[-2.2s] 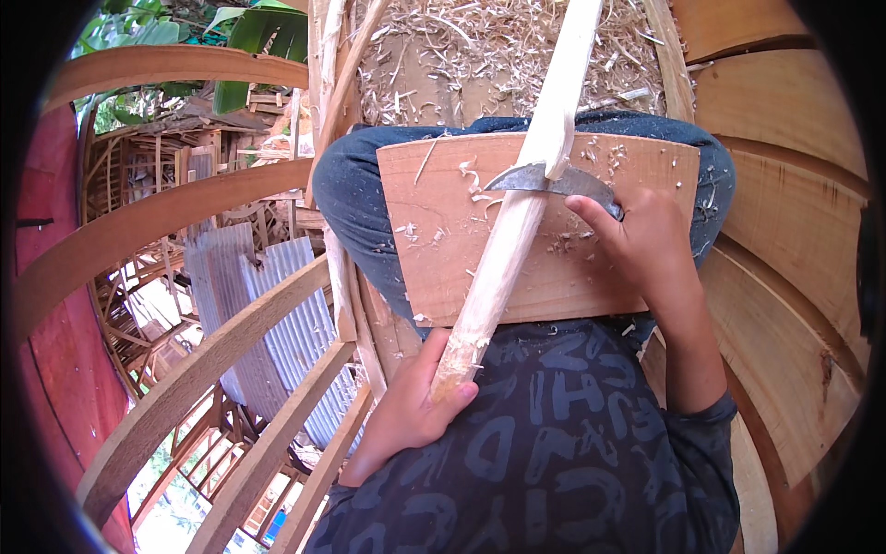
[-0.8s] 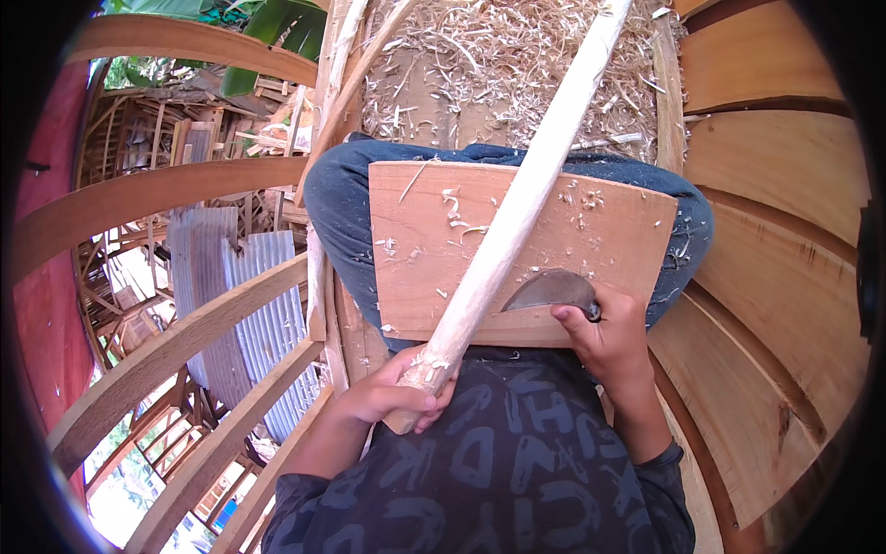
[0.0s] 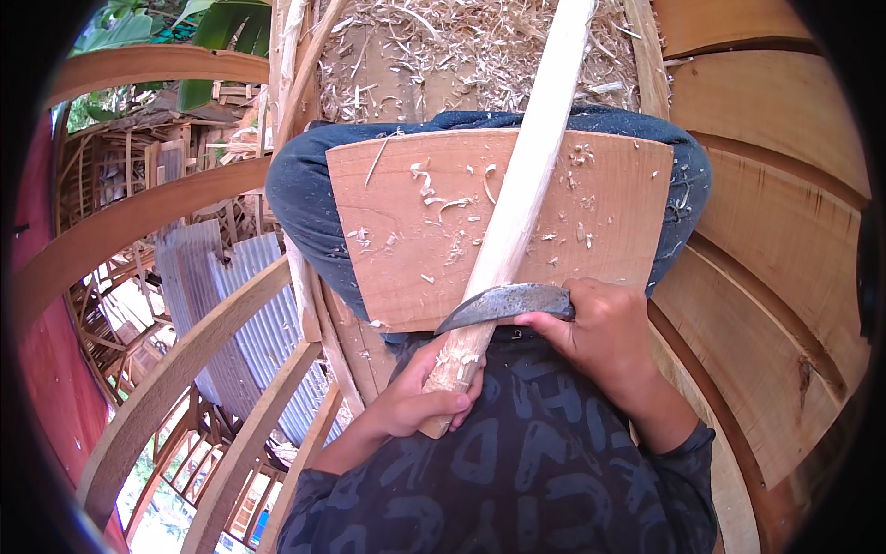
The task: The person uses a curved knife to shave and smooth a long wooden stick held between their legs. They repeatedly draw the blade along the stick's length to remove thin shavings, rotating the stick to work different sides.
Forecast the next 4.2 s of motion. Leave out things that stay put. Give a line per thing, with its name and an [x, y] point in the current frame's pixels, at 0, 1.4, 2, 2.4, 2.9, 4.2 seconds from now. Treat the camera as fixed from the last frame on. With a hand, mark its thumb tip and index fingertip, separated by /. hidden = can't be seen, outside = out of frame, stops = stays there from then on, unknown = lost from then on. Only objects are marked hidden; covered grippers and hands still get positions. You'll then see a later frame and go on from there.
long pale wooden stick: [525, 187] [516, 184] [515, 179] [503, 173] [492, 171] [514, 181]
curved steel knife: [526, 299] [559, 207] [520, 247] [607, 134] [507, 321] [554, 220]
left hand: [469, 400]/[483, 359] [454, 419]/[475, 366] [446, 419]/[467, 371] [431, 419]/[458, 374] [405, 409]/[458, 376] [427, 422]/[476, 387]
right hand: [515, 323]/[575, 312] [551, 229]/[611, 240] [526, 247]/[590, 264] [605, 150]/[649, 206] [502, 350]/[568, 342] [550, 245]/[609, 259]

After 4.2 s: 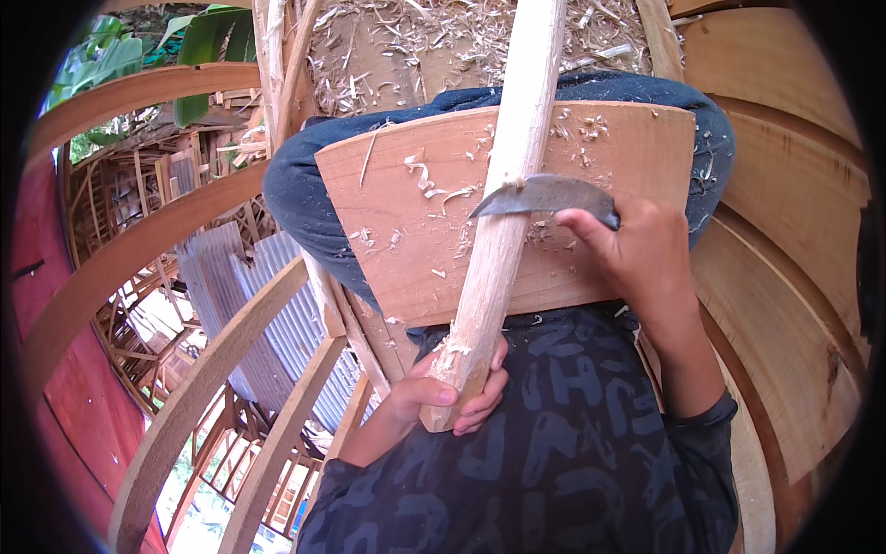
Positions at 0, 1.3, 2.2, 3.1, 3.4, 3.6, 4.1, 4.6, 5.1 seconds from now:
long pale wooden stick: [516, 159] [514, 169] [511, 159] [480, 159] [480, 145] [473, 146] [482, 147] [486, 141] [495, 112]
curved steel knife: [561, 194] [519, 252] [574, 104] [499, 130] [524, 78] [515, 78] [509, 88] [528, 58] [484, 125]
left hand: [447, 401]/[495, 363] [463, 407]/[492, 360] [447, 404]/[482, 358] [401, 403]/[446, 364] [396, 404]/[440, 368] stops
right hand: [558, 220]/[620, 230] [521, 267]/[586, 260] [569, 136]/[629, 173] [508, 142]/[585, 165] [518, 108]/[597, 145] [510, 118]/[590, 147] [508, 110]/[591, 136] [526, 75]/[602, 106] [502, 102]/[589, 123]

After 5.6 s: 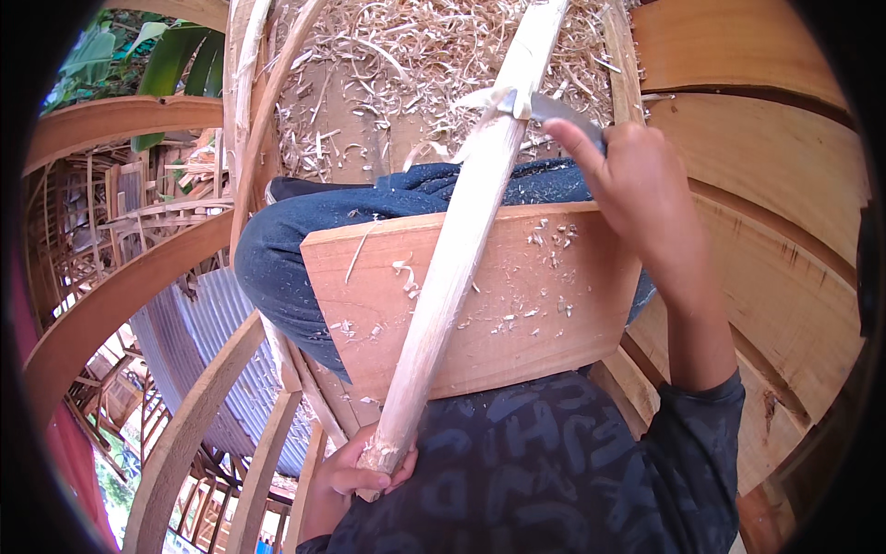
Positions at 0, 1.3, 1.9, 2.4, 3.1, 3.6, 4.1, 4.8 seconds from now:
long pale wooden stick: [476, 201] [470, 150] [509, 156] [474, 161] [501, 164] [505, 153] [493, 145] [465, 118]
curved steel knife: [551, 111] [631, 39] [621, 175] [492, 297] [510, 252] [570, 186] [511, 222] [486, 245]
left hand: [381, 486]/[409, 448] [359, 479]/[378, 447] [393, 449]/[382, 416] [401, 447]/[399, 404] [407, 442]/[411, 401] [404, 442]/[412, 399] [403, 439]/[408, 399] [391, 433]/[393, 403]
right hand: [542, 141]/[606, 181] [632, 51]/[652, 112] [599, 205]/[612, 234] [500, 328]/[542, 311] [513, 280]/[571, 270] [569, 224]/[608, 241] [517, 252]/[571, 250] [506, 253]/[567, 250]

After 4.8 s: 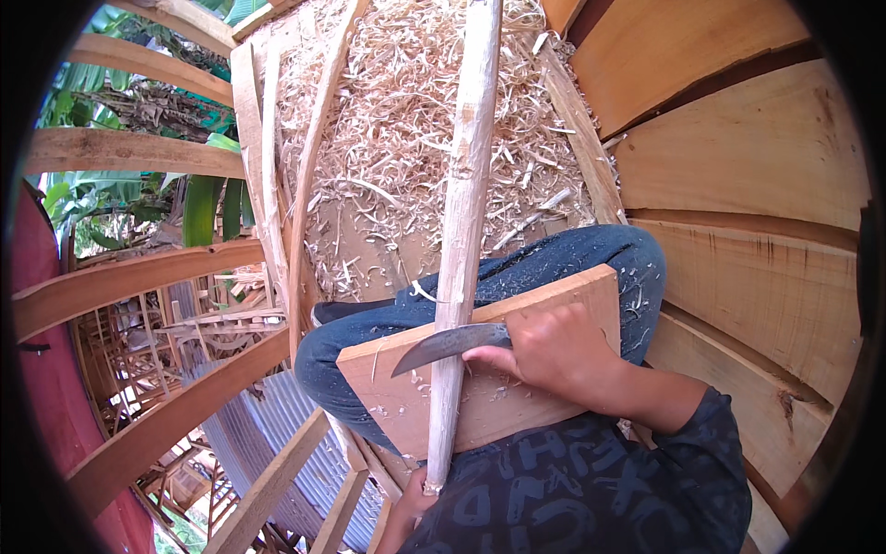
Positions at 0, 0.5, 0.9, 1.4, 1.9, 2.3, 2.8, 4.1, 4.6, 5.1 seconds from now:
long pale wooden stick: [464, 215] [469, 216] [475, 206] [476, 203] [482, 191] [498, 188] [517, 189] [428, 261] [438, 276] [444, 287]
curved steel knife: [467, 339] [492, 270] [485, 298] [493, 248] [504, 243] [485, 284] [489, 297] [572, 285] [494, 372] [458, 414]
right hand: [481, 343]/[536, 326] [494, 300]/[549, 294] [489, 319]/[545, 307] [492, 294]/[548, 284] [503, 272]/[559, 267] [493, 294]/[549, 282] [506, 293]/[556, 283] [566, 316]/[595, 323] [495, 394]/[532, 380] [470, 429]/[510, 407]

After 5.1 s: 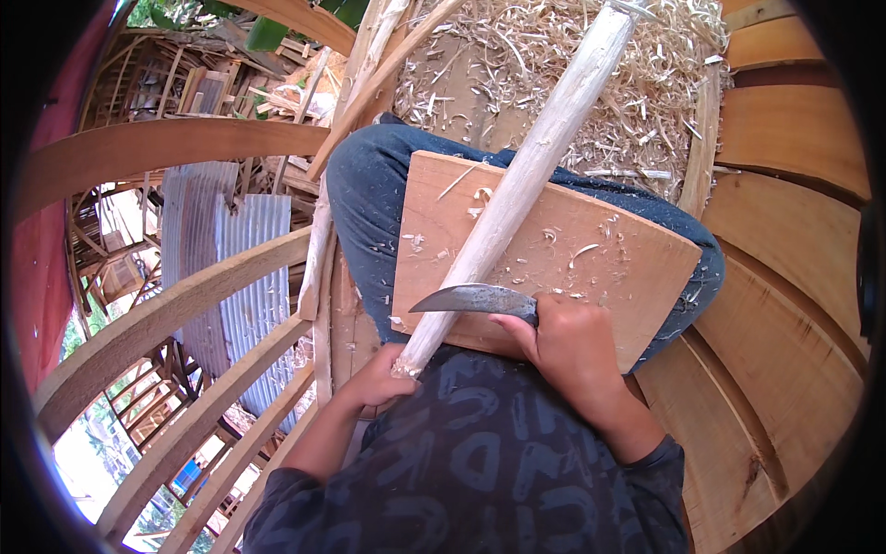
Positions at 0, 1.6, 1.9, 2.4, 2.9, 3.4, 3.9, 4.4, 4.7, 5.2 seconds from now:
long pale wooden stick: [527, 175] [523, 193] [515, 194] [514, 189] [516, 186] [522, 183] [522, 202] [524, 192] [536, 172] [540, 164]
curved steel knife: [490, 299] [525, 245] [499, 268] [530, 226] [491, 264] [562, 217] [562, 172] [578, 161] [541, 204] [610, 131]
right hand: [496, 322]/[546, 323] [529, 271]/[577, 280] [518, 277]/[567, 288] [532, 252]/[576, 268] [509, 274]/[561, 287] [562, 242]/[600, 271] [567, 200]/[613, 231] [581, 194]/[626, 226] [558, 215]/[608, 234] [601, 164]/[644, 198]

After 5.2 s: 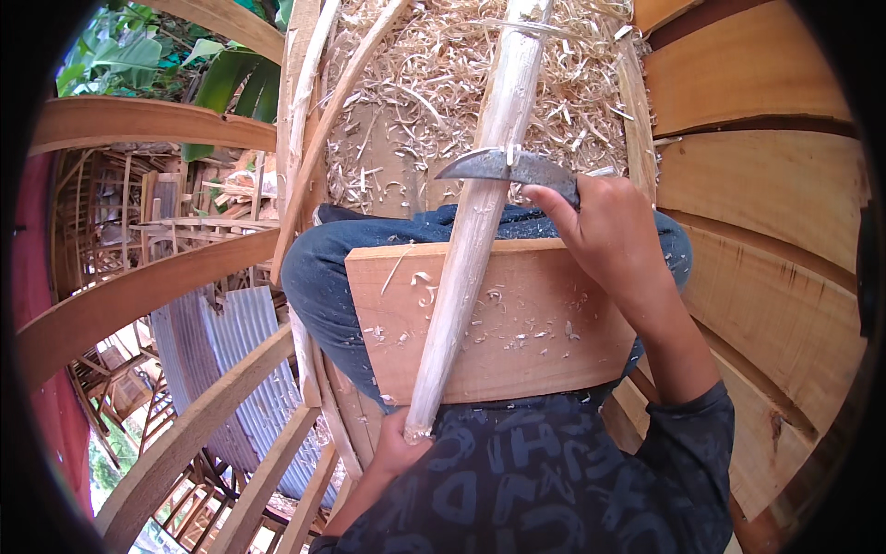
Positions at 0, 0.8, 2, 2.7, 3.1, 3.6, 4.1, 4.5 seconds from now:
long pale wooden stick: [480, 205] [496, 201] [512, 194] [532, 189] [519, 228] [477, 257] [467, 275] [473, 277]
curved steel knife: [526, 168] [504, 202] [534, 135] [628, 74] [663, 221] [470, 391] [473, 376] [486, 360]
right hand: [524, 208]/[581, 218] [515, 202]/[579, 205] [526, 189]/[580, 197] [636, 102]/[657, 157] [615, 246]/[625, 296] [475, 409]/[520, 392] [481, 393]/[527, 378] [489, 379]/[539, 368]

